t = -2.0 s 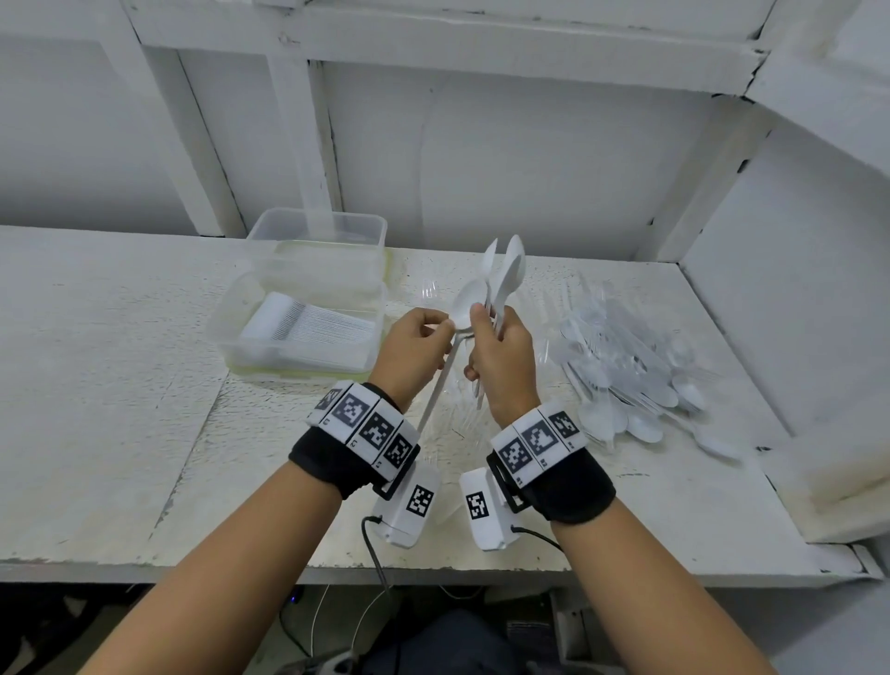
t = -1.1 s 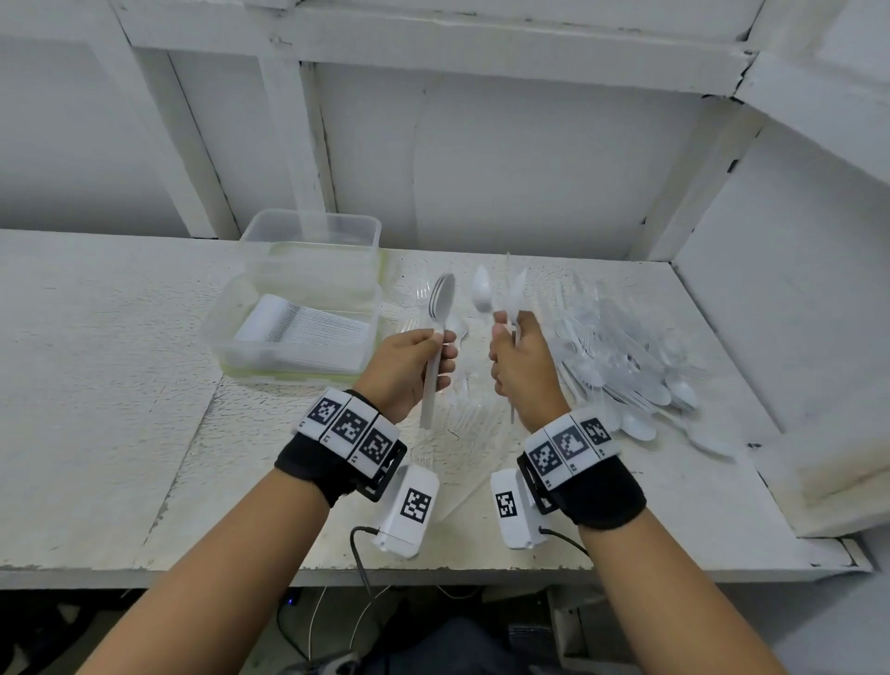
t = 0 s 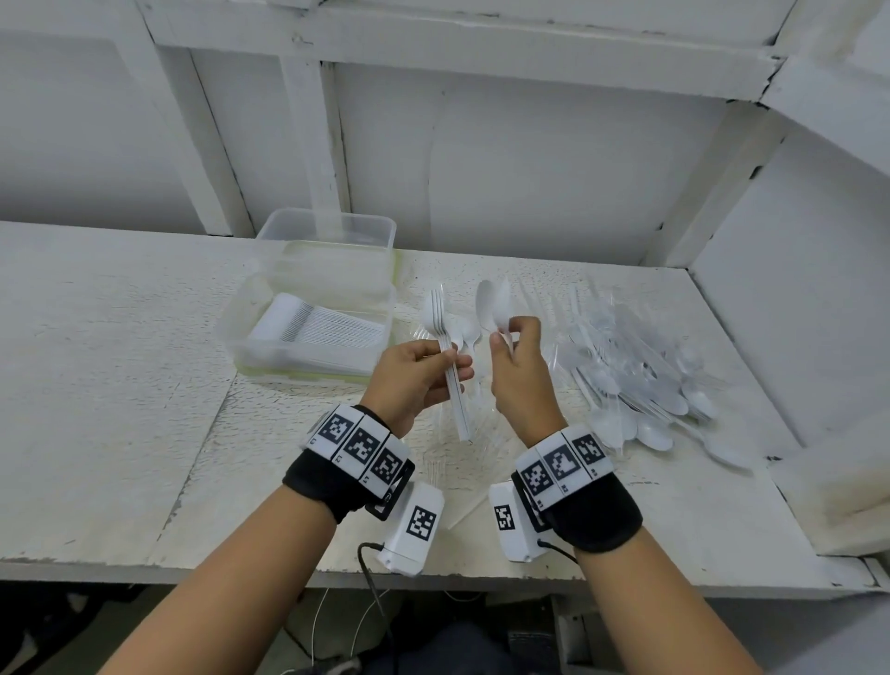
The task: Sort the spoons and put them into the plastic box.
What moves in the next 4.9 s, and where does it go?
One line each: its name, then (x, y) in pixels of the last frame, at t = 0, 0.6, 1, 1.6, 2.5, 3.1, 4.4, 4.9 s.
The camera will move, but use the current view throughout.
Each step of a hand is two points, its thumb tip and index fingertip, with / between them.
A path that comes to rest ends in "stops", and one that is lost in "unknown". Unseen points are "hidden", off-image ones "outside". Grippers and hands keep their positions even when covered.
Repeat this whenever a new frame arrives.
stack of white plastic spoons: (448, 355) (457, 354) (457, 354) (455, 355) (382, 360) (285, 300) (283, 334) (334, 327)
handful of white plastic spoons: (501, 327) (476, 349) (481, 337) hidden hidden hidden hidden hidden
left hand: (453, 350)/(461, 353) (461, 351)/(472, 355) (462, 353)/(473, 357) (459, 354)/(466, 358) (399, 364)/(391, 335) (234, 281)/(232, 287) (233, 296)/(236, 302) (348, 239)/(354, 239)
right hand: (497, 327)/(503, 322) (471, 331)/(462, 331) (470, 328)/(461, 324) (460, 329)/(453, 321) (396, 379)/(398, 368) (337, 314)/(337, 302) (319, 338)/(322, 339) (415, 282)/(409, 283)

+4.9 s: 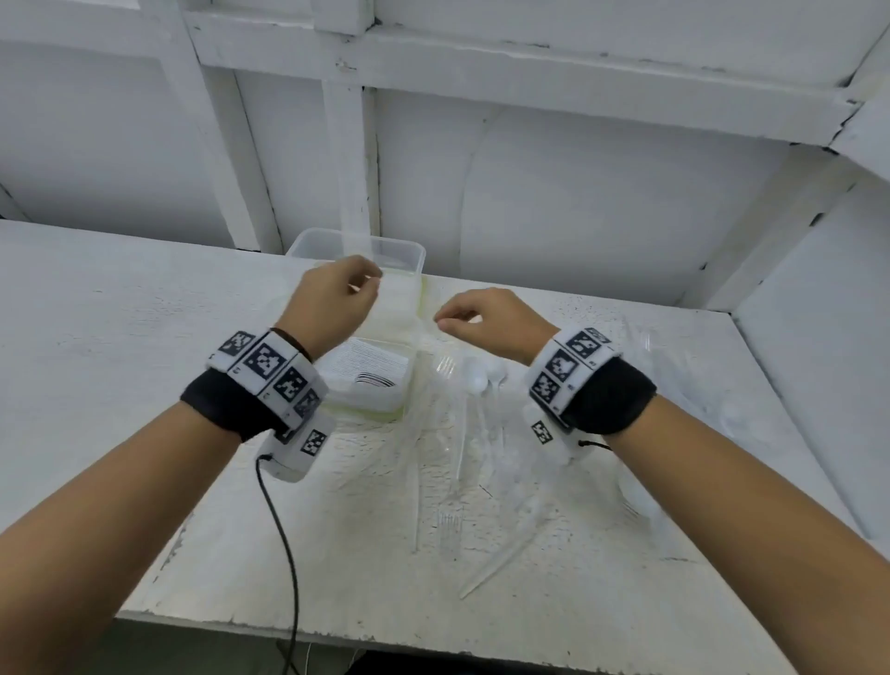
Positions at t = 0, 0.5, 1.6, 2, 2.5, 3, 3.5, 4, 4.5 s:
stack of white plastic spoons: hidden hidden (463, 320) (467, 320) (623, 444) (647, 476) (636, 473) (553, 325) (524, 352)
handful of white plastic spoons: hidden hidden hidden (537, 332) (700, 415) (688, 448) (672, 445) (672, 464) (640, 459)
left hand: (374, 274)/(380, 272) (487, 381)/(482, 387) (463, 295)/(462, 295) (469, 309)/(475, 312) (620, 443)/(611, 447) (648, 506)/(649, 488) (639, 476)/(635, 470) (567, 306)/(574, 298) (534, 339)/(537, 349)
right hand: (441, 322)/(434, 321) (563, 373)/(553, 375) (489, 379)/(505, 380) (538, 329)/(534, 335) (703, 419)/(685, 421) (702, 459)/(677, 459) (669, 449)/(665, 467) (659, 482)/(681, 493) (661, 480)/(650, 479)

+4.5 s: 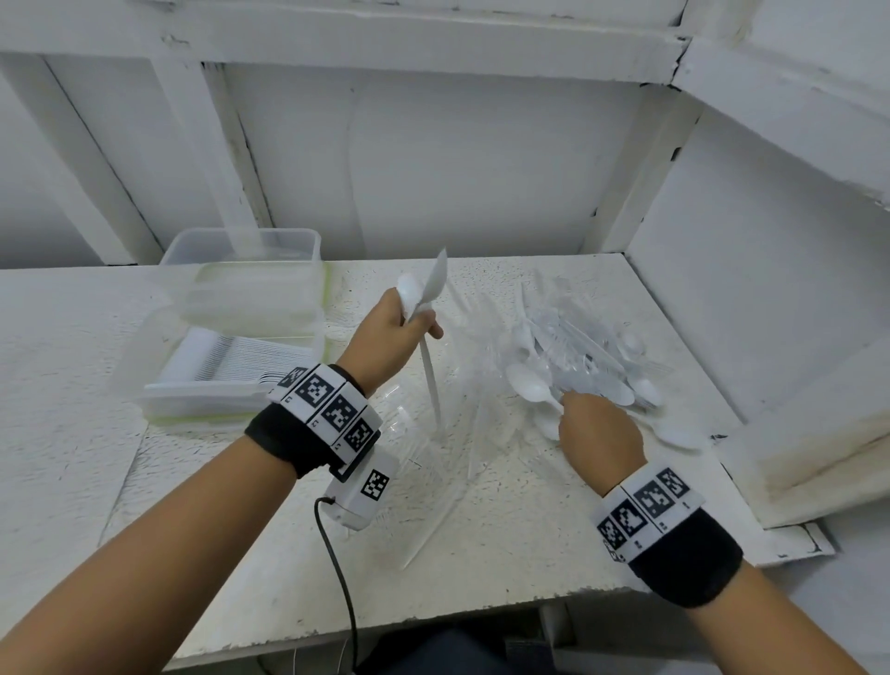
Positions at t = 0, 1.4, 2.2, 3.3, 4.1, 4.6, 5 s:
stack of white plastic spoons: (423, 320) (560, 394) (552, 346) (389, 346) (340, 377) (352, 381) (363, 378)
handful of white plastic spoons: (553, 401) (643, 334) (623, 395) (507, 315) (494, 352) (470, 333) (465, 340)
left hand: (430, 306)/(434, 314) (541, 401)/(535, 401) (558, 359)/(554, 344) (432, 364)/(427, 355) (365, 384)/(365, 383) (389, 387)/(388, 380) (381, 339)/(403, 376)
right hand: (573, 416)/(565, 417) (637, 326)/(634, 298) (608, 401)/(629, 418) (491, 322)/(487, 320) (502, 340)/(498, 353) (465, 320)/(453, 308) (462, 332)/(456, 345)

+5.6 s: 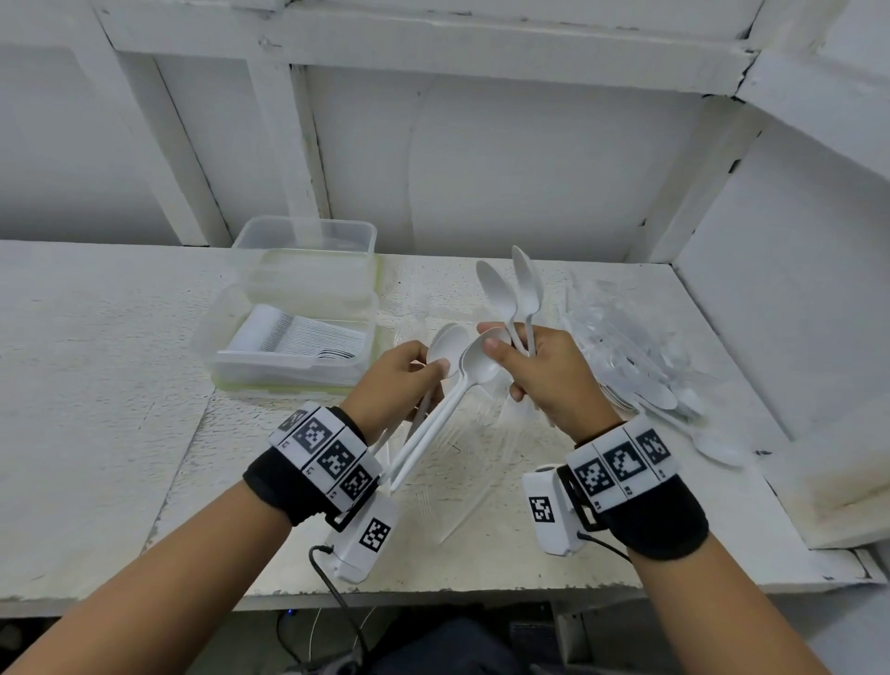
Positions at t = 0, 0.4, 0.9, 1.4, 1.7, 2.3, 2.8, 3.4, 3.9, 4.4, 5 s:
stack of white plastic spoons: (423, 390) (437, 392) (451, 413) (458, 398) (442, 358) (453, 355) (451, 367) (446, 368) (425, 361) (436, 368) (435, 368)
handful of white plastic spoons: (512, 323) (505, 320) (495, 327) (511, 308) (506, 301) (476, 304) (471, 309) (454, 343) (451, 340) (432, 338) (448, 331)
left hand: (446, 360)/(439, 373) (449, 346)/(458, 388) (456, 358)/(479, 390) (468, 377)/(496, 393) (449, 347)/(465, 353) (463, 346)/(473, 345) (459, 358)/(471, 361) (453, 362)/(467, 364) (431, 352)/(445, 350) (445, 353)/(457, 354) (443, 357)/(458, 362)
right hand: (490, 330)/(477, 322) (484, 334)/(475, 338) (474, 342)/(467, 334) (486, 325)/(484, 316) (499, 310)/(500, 314) (475, 322)/(466, 323) (481, 328)/(467, 315) (469, 347)/(458, 339) (461, 334)/(446, 335) (446, 341)/(445, 315) (448, 337)/(446, 326)

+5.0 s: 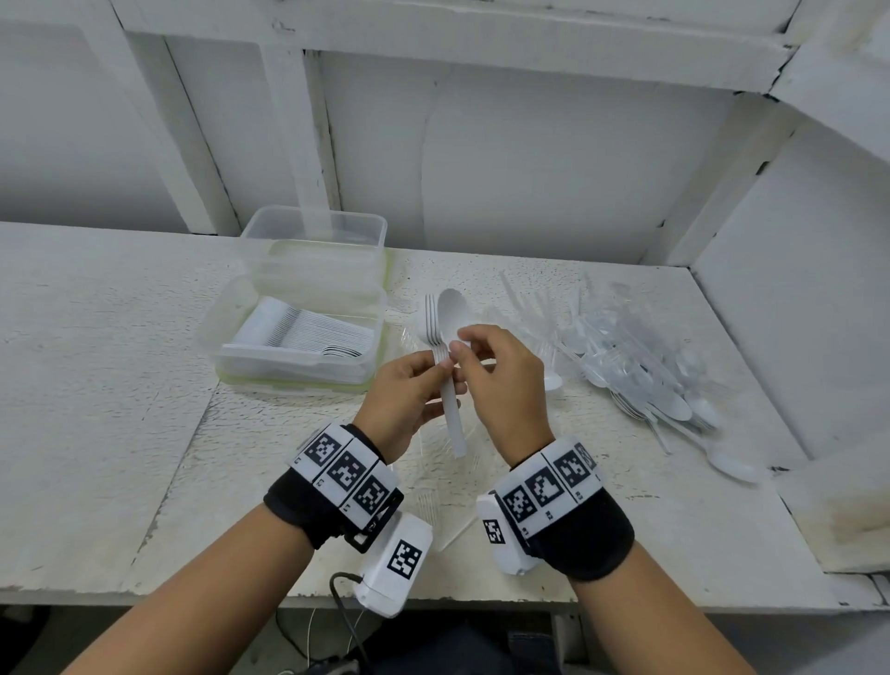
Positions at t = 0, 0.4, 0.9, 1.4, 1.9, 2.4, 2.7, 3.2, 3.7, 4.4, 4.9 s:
stack of white plastic spoons: (444, 372) (460, 376) (410, 383) (335, 381) (273, 318) (276, 347) (281, 344) (295, 346) stops
white plastic spoon: (551, 381) (551, 381) (551, 381) (551, 381) (551, 381) (551, 381) (551, 381) (551, 381) (551, 381) (507, 342) (474, 344)
pile of clear plastic cutlery: (626, 352) (626, 352) (626, 352) (626, 352) (626, 352) (626, 352) (626, 352) (626, 352) (626, 352) (615, 347) (560, 366)
left hand: (452, 360)/(467, 366) (465, 364)/(480, 373) (405, 394)/(408, 408) (332, 367)/(332, 359) (211, 308)/(218, 313) (213, 311)/(217, 315) (212, 313)/(216, 320) (224, 272)/(233, 267) (504, 371)/(512, 355) (482, 347)/(482, 353) (452, 353)/(452, 358)
right hand: (458, 340)/(456, 328) (464, 331)/(454, 336) (424, 383)/(429, 341) (360, 396)/(363, 386) (305, 322)/(308, 311) (307, 343)/(313, 340) (317, 335)/(327, 341) (347, 294)/(343, 292) (586, 374)/(575, 369) (612, 366)/(624, 335) (538, 401)/(545, 377)

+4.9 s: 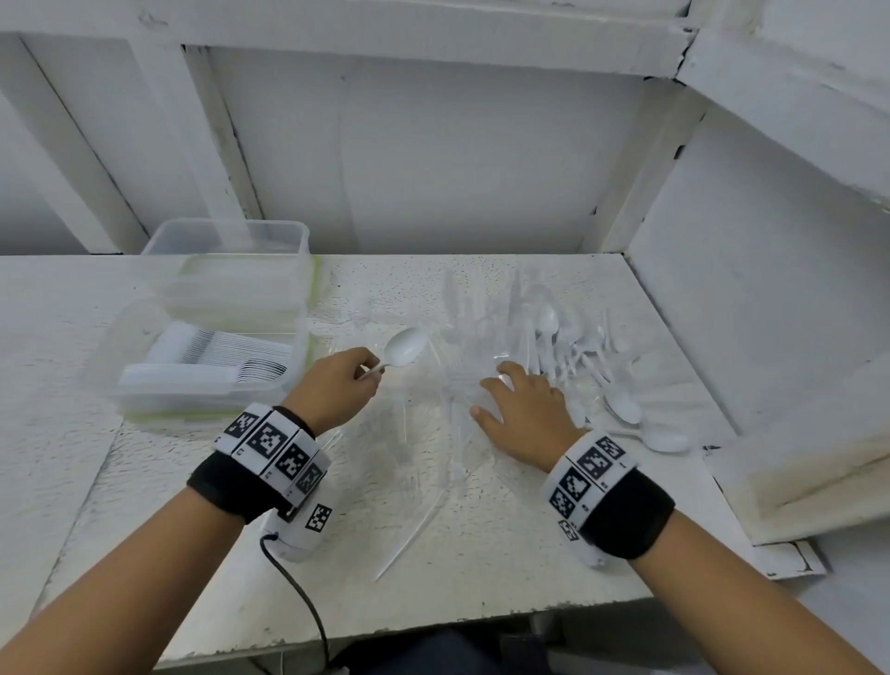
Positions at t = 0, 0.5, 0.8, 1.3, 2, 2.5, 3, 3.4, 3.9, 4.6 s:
white plastic spoon: (391, 358) (385, 369) (389, 374) (411, 380) (435, 390) (435, 394) (581, 435) (633, 424) (615, 413) (429, 287)
handful of white plastic spoons: hidden hidden (577, 406) (603, 364) (624, 400) (606, 422) (655, 367) (652, 315) (633, 317) (617, 408)
left hand: (378, 366)/(381, 371) (376, 376)/(377, 384) (381, 379)/(381, 385) (403, 381)/(403, 389) (426, 390)/(428, 398) (426, 395)/(428, 404) (567, 410)/(572, 413) (603, 404)/(610, 399) (615, 408)/(611, 390) (443, 272)/(446, 298)
right hand: (473, 406)/(482, 379) (528, 369)/(520, 377) (567, 406)/(592, 418) (636, 363)/(621, 340) (629, 391)/(623, 422) (603, 432)/(619, 455) (640, 375)/(644, 350) (639, 322)/(647, 342) (617, 329)/(629, 348) (603, 418)/(629, 421)

